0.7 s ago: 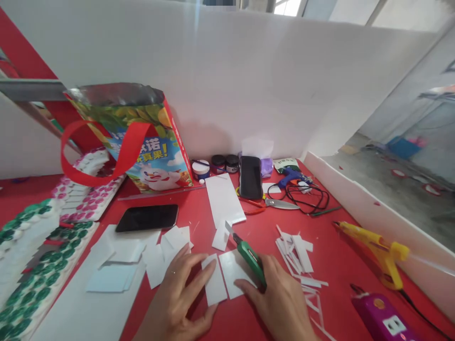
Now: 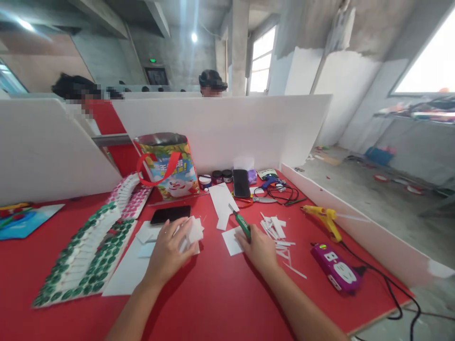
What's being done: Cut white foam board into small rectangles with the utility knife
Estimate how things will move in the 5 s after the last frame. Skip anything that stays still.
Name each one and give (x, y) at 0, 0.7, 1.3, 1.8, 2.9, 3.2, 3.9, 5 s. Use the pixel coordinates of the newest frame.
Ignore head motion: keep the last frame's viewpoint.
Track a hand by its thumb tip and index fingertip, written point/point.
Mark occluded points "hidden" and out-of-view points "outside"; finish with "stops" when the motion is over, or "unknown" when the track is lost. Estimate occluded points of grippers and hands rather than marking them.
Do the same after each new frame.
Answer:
green utility knife: (242, 224) (251, 224) (243, 226) (238, 232) (252, 221) (248, 223) (240, 230) (240, 236)
narrow white foam rectangle: hidden (235, 246) (229, 245) (226, 244) (224, 236) (224, 237) (218, 245) (225, 245)
white foam board piece: (233, 242) (241, 239) (236, 243) (231, 241) (235, 229) (233, 233) (226, 240) (228, 244)
left hand: (193, 237)/(194, 219) (235, 255)/(234, 234) (232, 255)/(229, 234) (229, 253)/(224, 232) (226, 248)/(219, 223) (227, 250)/(223, 224) (228, 250)/(227, 228) (230, 255)/(223, 230)
right hand: (240, 234)/(247, 233) (250, 229)/(249, 232) (241, 233)/(245, 239) (240, 240)/(246, 244) (240, 232)/(249, 231) (238, 234)/(245, 233) (231, 242)/(236, 240) (238, 255)/(236, 254)

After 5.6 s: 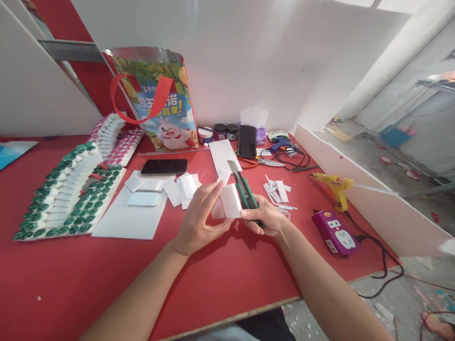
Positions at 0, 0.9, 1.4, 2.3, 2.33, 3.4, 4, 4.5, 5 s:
green utility knife: (245, 193) (242, 195) (252, 187) (252, 188) (252, 188) (250, 192) (235, 192) (251, 179) (234, 194)
narrow white foam rectangle: (227, 202) (229, 207) (231, 208) (234, 209) (233, 209) (235, 213) (229, 216) (224, 206) (223, 207)
white foam board piece: (230, 202) (225, 217) (238, 216) (242, 214) (242, 214) (243, 216) (239, 216) (231, 205) (228, 206)
left hand: (230, 212)/(227, 182) (223, 199)/(223, 185) (228, 209)/(231, 200) (233, 211)/(233, 201) (233, 211)/(233, 200) (233, 216)/(236, 203) (230, 228)/(228, 215) (226, 217)/(223, 202) (227, 221)/(222, 202)
right hand: (239, 212)/(241, 208) (238, 217)/(249, 214) (244, 200)/(243, 199) (242, 204)/(245, 200) (242, 203)/(245, 200) (240, 204)/(243, 204) (233, 203)/(240, 204) (238, 194)/(246, 194) (230, 207)/(231, 204)

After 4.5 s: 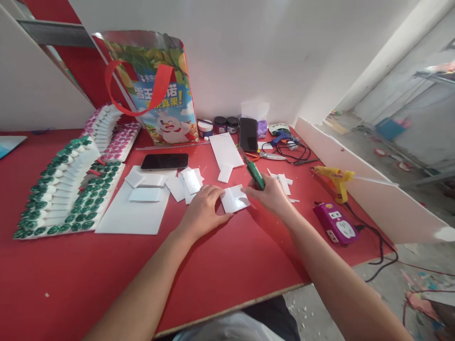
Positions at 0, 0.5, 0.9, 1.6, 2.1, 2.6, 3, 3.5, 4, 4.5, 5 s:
green utility knife: (255, 173) (237, 188) (237, 187) (237, 188) (237, 188) (241, 192) (245, 196) (239, 195) (238, 195) (247, 210) (267, 226)
left hand: (231, 211)/(227, 197) (232, 215)/(226, 196) (217, 199)/(224, 195) (228, 213)/(227, 195) (230, 211)/(227, 199) (230, 205)/(225, 196) stops
right hand: (242, 188)/(250, 188) (233, 201)/(235, 198) stops

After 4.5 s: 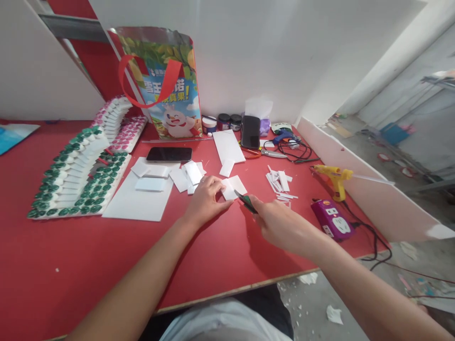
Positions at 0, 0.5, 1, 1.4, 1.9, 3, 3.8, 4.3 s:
green utility knife: (247, 203) (266, 218) (256, 201) (254, 176) (258, 175) hidden (256, 167) hidden
narrow white foam rectangle: (228, 189) (229, 191) (230, 184) (228, 185) (219, 178) (215, 177) hidden hidden
white foam board piece: (234, 188) (236, 189) (242, 181) (244, 176) (250, 169) (233, 179) stops
pile of white foam rectangles: (186, 177) (186, 177) (186, 177) (186, 177) (186, 177) (186, 177) (213, 175) (219, 178)
left hand: (232, 197)/(226, 193) (230, 199)/(227, 189) (231, 197)/(225, 172) (227, 195)/(228, 171) (223, 188)/(218, 164) (136, 157)/(132, 140) (205, 158)/(204, 151) (200, 157)/(201, 155)
right hand: (265, 220)/(251, 207) (270, 227)/(260, 215) (248, 183)/(253, 192) (244, 176)/(254, 179) (250, 177)/(256, 175) unknown

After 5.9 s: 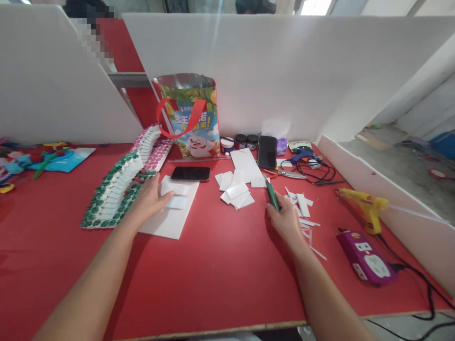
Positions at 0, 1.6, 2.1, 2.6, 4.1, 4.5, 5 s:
green utility knife: hidden hidden hidden (275, 206) (278, 219) stops
left hand: (172, 189)/(159, 173) (218, 201)/(230, 181) (228, 210)/(232, 193) (228, 207)/(230, 193) (216, 200)/(212, 180) (222, 204)/(215, 180) (225, 207)/(212, 179)

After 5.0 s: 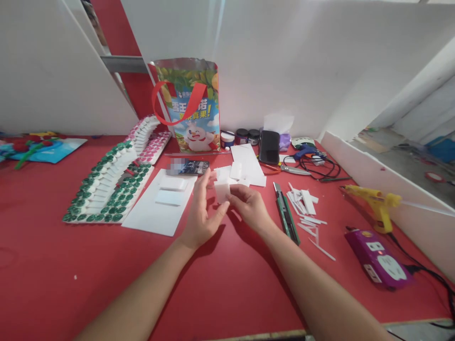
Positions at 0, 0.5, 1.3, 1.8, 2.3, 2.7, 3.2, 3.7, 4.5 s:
left hand: (226, 201)/(212, 169) (216, 190)/(215, 181) (223, 199)/(225, 184) (224, 201)/(227, 187) (223, 196)/(221, 185) (215, 188)/(211, 183) (214, 188)/(209, 177) (217, 191)/(210, 175) (216, 195)/(214, 187)
right hand: (225, 195)/(223, 190) (222, 199)/(219, 179) (223, 203)/(217, 185) (224, 202)/(218, 188) (227, 199)/(218, 187) (230, 190)/(230, 184) (227, 198)/(229, 177) (231, 191)/(231, 185) (234, 190)/(237, 187)

